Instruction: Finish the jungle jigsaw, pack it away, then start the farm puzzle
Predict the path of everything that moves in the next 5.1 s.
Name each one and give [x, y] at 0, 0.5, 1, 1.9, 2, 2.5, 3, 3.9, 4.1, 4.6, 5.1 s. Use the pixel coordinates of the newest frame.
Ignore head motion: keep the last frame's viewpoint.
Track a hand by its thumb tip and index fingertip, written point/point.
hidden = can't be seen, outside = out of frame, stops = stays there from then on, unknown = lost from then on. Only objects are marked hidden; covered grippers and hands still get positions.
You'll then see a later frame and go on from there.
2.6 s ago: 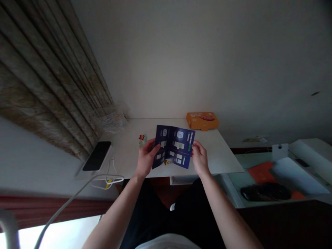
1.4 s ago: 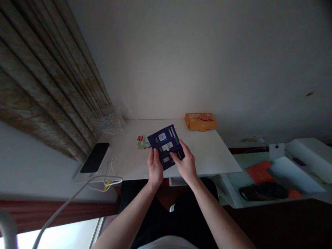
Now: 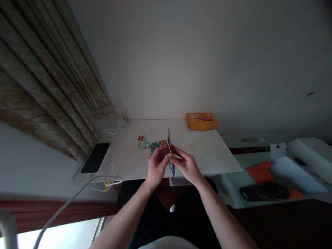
folded puzzle picture leaflet: [171, 151] [170, 151] [169, 151] [174, 153] [173, 153] [182, 151] [177, 153] [136, 152] [131, 151] [128, 156] [120, 158]
pile of jigsaw pieces: [160, 145] [160, 145] [160, 145] [160, 145] [160, 145] [160, 145] [160, 145] [164, 150] stops
left hand: [171, 154]/[167, 146] [172, 157]/[167, 141] [167, 153]/[164, 144] [151, 145]/[149, 144] [146, 142]/[144, 141] [164, 150]/[159, 141] [171, 158]/[170, 153] unknown
right hand: [171, 159]/[169, 145] [171, 161]/[168, 148] [171, 160]/[168, 148] [193, 141]/[190, 145] [195, 140]/[194, 144] [193, 140]/[190, 140] [185, 146]/[191, 138] [165, 160]/[166, 151] [164, 162]/[164, 153] [164, 161]/[165, 152] [165, 159]/[169, 148]

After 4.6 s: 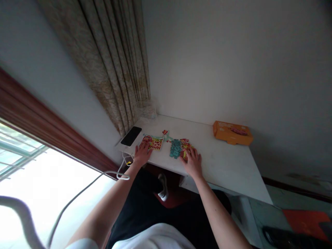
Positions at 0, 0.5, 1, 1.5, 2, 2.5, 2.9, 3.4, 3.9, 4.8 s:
pile of jigsaw pieces: [185, 148] [184, 149] [184, 145] [186, 142] [188, 144] [189, 143] [191, 145] [191, 146] [186, 144] [185, 142]
green-backed stack of jigsaw pieces: [175, 148] [175, 148] [176, 147] [177, 144] [183, 141] [180, 151] [183, 150] [183, 149] hidden hidden
left hand: [151, 150]/[149, 143] [162, 149]/[162, 142] [178, 154]/[179, 140] [178, 152]/[182, 137] [177, 147]/[184, 141] [177, 156]/[181, 149] [180, 157]/[183, 149] [180, 155]/[183, 149] [180, 155]/[184, 148] [185, 147]/[187, 141]
right hand: [181, 157]/[184, 150] [182, 156]/[188, 148] [185, 153]/[185, 143] [189, 148]/[192, 142] [190, 147]/[194, 142] [195, 145]/[201, 143] [206, 146]/[210, 146] [205, 146]/[208, 146] [187, 148]/[192, 142] [190, 146]/[196, 141]

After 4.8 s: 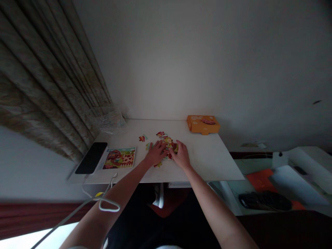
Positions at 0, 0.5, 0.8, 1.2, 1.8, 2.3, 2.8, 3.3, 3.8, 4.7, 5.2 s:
pile of jigsaw pieces: [164, 147] [162, 148] [164, 147] [164, 147] [162, 146] [165, 143] [164, 141] [162, 141] [162, 140] [162, 142] [158, 141]
left hand: [166, 151]/[166, 144] [158, 143]/[156, 137] [163, 154]/[163, 145] [159, 156]/[159, 148] [156, 150]/[157, 143] [167, 152]/[168, 144] [159, 145]/[158, 139] [165, 158]/[168, 150] [170, 149]/[174, 146] [160, 157]/[160, 148] [160, 157]/[161, 150]
right hand: [170, 148]/[175, 141] [168, 151]/[169, 144] [170, 150]/[170, 143] [163, 153]/[162, 145] [165, 152]/[166, 143] [175, 152]/[174, 146] [174, 153]/[174, 145] [172, 153]/[173, 148] [173, 153]/[173, 148] [168, 150]/[172, 142] [162, 142]/[160, 137]

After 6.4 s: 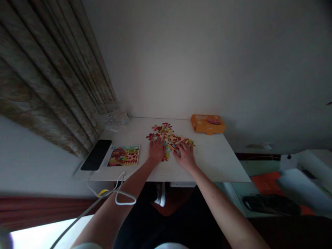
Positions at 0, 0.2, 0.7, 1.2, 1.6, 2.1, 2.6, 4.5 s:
red jigsaw piece: [150, 137] [149, 137] [147, 134] [148, 135] [145, 135] [145, 134] [155, 148] [159, 158]
left hand: [165, 146]/[165, 141] [164, 141]/[165, 137] [152, 134]/[152, 129] [149, 136]/[149, 130] [146, 137]/[148, 133] [145, 140]/[147, 131] [158, 146]/[157, 144] unknown
right hand: [174, 152]/[176, 145] [176, 145]/[178, 140] [177, 143]/[177, 136] [177, 143]/[177, 138] [178, 143]/[176, 138] [178, 142]/[177, 138] [178, 142]/[177, 138] [184, 125]/[183, 126]

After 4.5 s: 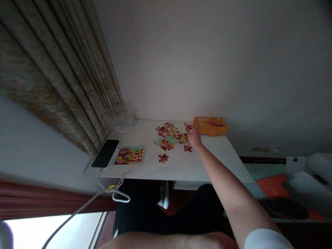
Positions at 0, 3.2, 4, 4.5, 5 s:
red jigsaw piece: [163, 158] [163, 158] [164, 156] [169, 158] [178, 160]
striped multicolored jigsaw piece: [188, 127] [189, 130] [193, 139] stops
right hand: [186, 126]/[186, 127] [188, 131]/[188, 131] [186, 151]/[187, 147] [189, 152]/[190, 146] [191, 150]/[195, 145]

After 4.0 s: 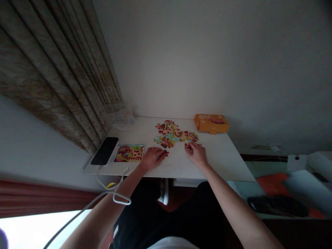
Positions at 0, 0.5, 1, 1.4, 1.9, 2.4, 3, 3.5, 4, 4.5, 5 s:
red jigsaw piece: [164, 154] [169, 156] [178, 158] [180, 159] [180, 161] [179, 159] [173, 158] [175, 160] stops
red patterned jigsaw piece: [188, 147] [190, 148] [193, 147] [190, 148] [174, 152] [166, 159] [167, 159] [169, 161] [168, 156] stops
striped multicolored jigsaw piece: [193, 136] [193, 136] [193, 136] [193, 136] [193, 136] [193, 136] [193, 136] [193, 136] [193, 136] [193, 138] [175, 151]
left hand: [163, 157]/[165, 153] [166, 155]/[171, 153] [177, 158]/[176, 157] [176, 157]/[178, 149] [177, 160]/[179, 151] [168, 164]/[169, 156] [168, 163]/[170, 157] [169, 169]/[174, 163] [169, 170]/[175, 164] [169, 170]/[176, 164] [169, 171]/[176, 167]
right hand: [187, 149]/[187, 145] [189, 150]/[191, 144] [191, 148]/[195, 143] [190, 148]/[192, 146] [176, 154]/[176, 152] [181, 160]/[181, 156] [175, 162]/[172, 159] [175, 162]/[172, 159] [187, 147]/[186, 145] [192, 140]/[192, 136] [174, 156]/[173, 151]

